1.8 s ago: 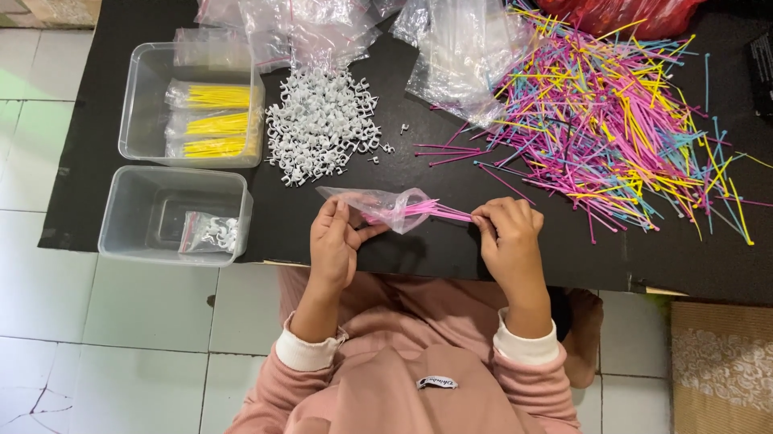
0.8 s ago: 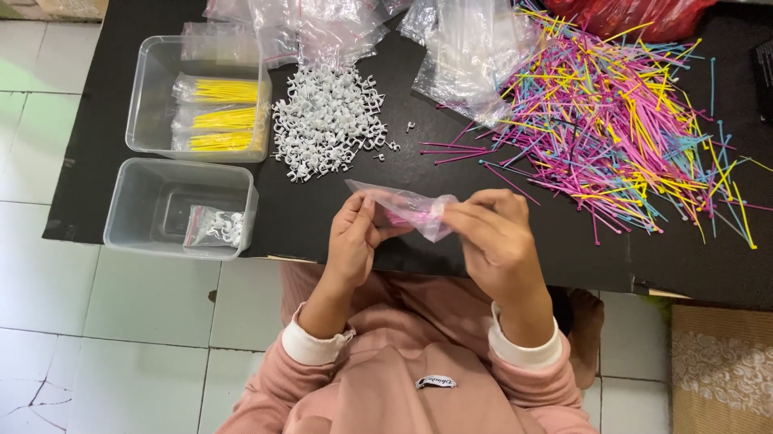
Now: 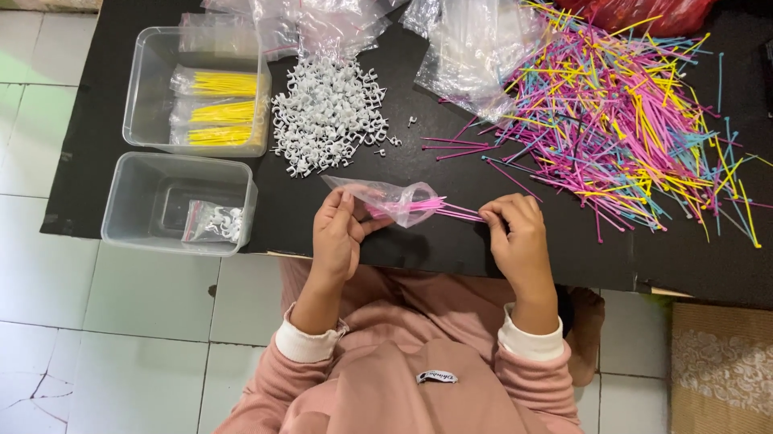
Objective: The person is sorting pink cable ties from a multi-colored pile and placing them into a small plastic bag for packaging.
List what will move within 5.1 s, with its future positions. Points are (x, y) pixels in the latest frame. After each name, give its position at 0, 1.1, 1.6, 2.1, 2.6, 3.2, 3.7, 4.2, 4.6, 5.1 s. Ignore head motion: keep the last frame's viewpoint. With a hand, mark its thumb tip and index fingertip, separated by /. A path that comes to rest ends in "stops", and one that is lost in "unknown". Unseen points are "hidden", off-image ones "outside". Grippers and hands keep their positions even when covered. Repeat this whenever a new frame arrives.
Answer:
small clear plastic bag: (385, 199) (413, 208) (386, 199) (388, 200) (387, 199) (418, 210) (400, 199) (390, 195) (390, 196) (411, 205)
bunch of pink cable ties: (405, 206) (416, 212) (404, 204) (406, 206) (406, 205) (420, 214) (419, 207) (410, 201) (411, 202) (427, 211)
pink cable tie: (458, 209) (434, 208) hidden hidden hidden hidden hidden hidden hidden hidden
pink cable tie: hidden hidden (455, 209) (457, 212) (464, 206) (435, 208) hidden hidden hidden hidden
pink cable tie: hidden hidden hidden hidden (459, 216) (459, 216) (459, 216) (454, 216) (486, 191) (440, 202)
left hand: (347, 193)/(360, 192) (377, 196)/(391, 197) (348, 192)/(359, 193) (349, 192)/(362, 194) (349, 191)/(362, 192) (378, 195)/(396, 194) (360, 193)/(374, 192) (350, 191)/(360, 195) (349, 191)/(362, 192) (360, 195)/(380, 195)
right hand: (482, 209)/(481, 214) (456, 202)/(460, 218) (478, 220)/(481, 216) (473, 220)/(480, 216) (487, 214)/(490, 219) (471, 205)/(455, 216) (484, 207)/(480, 201) (467, 219)/(468, 221) (515, 202)/(511, 208) (471, 196)/(467, 203)

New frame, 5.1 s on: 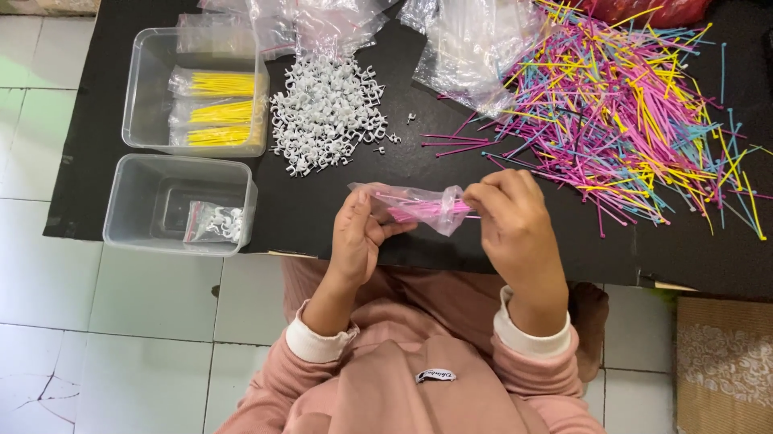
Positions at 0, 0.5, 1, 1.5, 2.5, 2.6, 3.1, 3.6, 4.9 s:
small clear plastic bag: (412, 204) (416, 206) (412, 201) (388, 194) (409, 209) (406, 210) (414, 210) (393, 205) (416, 171)
bunch of pink cable ties: (428, 210) (423, 219) (423, 213) (406, 204) (419, 219) (415, 218) (426, 216) (399, 220) (414, 191)
pink cable tie: hidden hidden hidden (453, 217) (436, 215) hidden hidden hidden hidden
left hand: (361, 195)/(381, 195) (372, 194)/(390, 194) (367, 193)/(383, 192) (346, 192)/(355, 192) (372, 201)/(384, 198) (374, 202)/(385, 200) (376, 199)/(382, 201) (354, 174)/(373, 193) (352, 153)/(379, 163)
right hand: (472, 194)/(468, 201) (421, 234)/(452, 232) (449, 241)/(448, 210) (463, 218)/(469, 219) (446, 205)/(446, 209) (435, 204)/(440, 207) (410, 228)/(441, 185) (428, 214)/(433, 209) (487, 164)/(479, 125)

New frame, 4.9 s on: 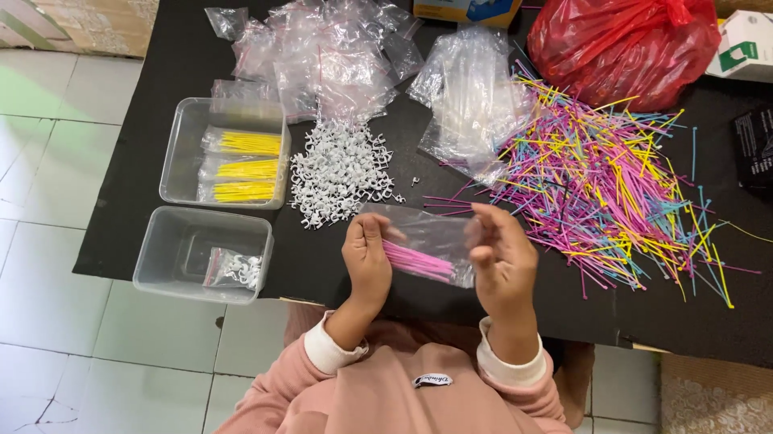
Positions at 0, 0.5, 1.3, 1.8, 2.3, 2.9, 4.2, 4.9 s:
small clear plastic bag: (420, 242) (428, 239) (460, 269) (462, 217) (454, 218) (440, 214) (429, 226) (463, 215)
bunch of pink cable ties: (418, 260) (432, 257) (462, 284) (477, 232) (476, 228) (457, 226) (432, 238) (460, 228)
left hand: (364, 219)/(387, 227) (369, 226)/(392, 231) (433, 263)/(442, 260) (417, 238)/(425, 233) (450, 251)/(447, 196) (431, 188)/(451, 166) (405, 176)/(432, 157) (456, 245)/(454, 237)
right hand: (481, 252)/(476, 209) (481, 218)/(478, 224) (466, 240)/(472, 244) (545, 265)/(475, 193) (456, 250)/(447, 223) (441, 241)/(454, 203) (446, 277)/(451, 226) (454, 244)/(456, 241)

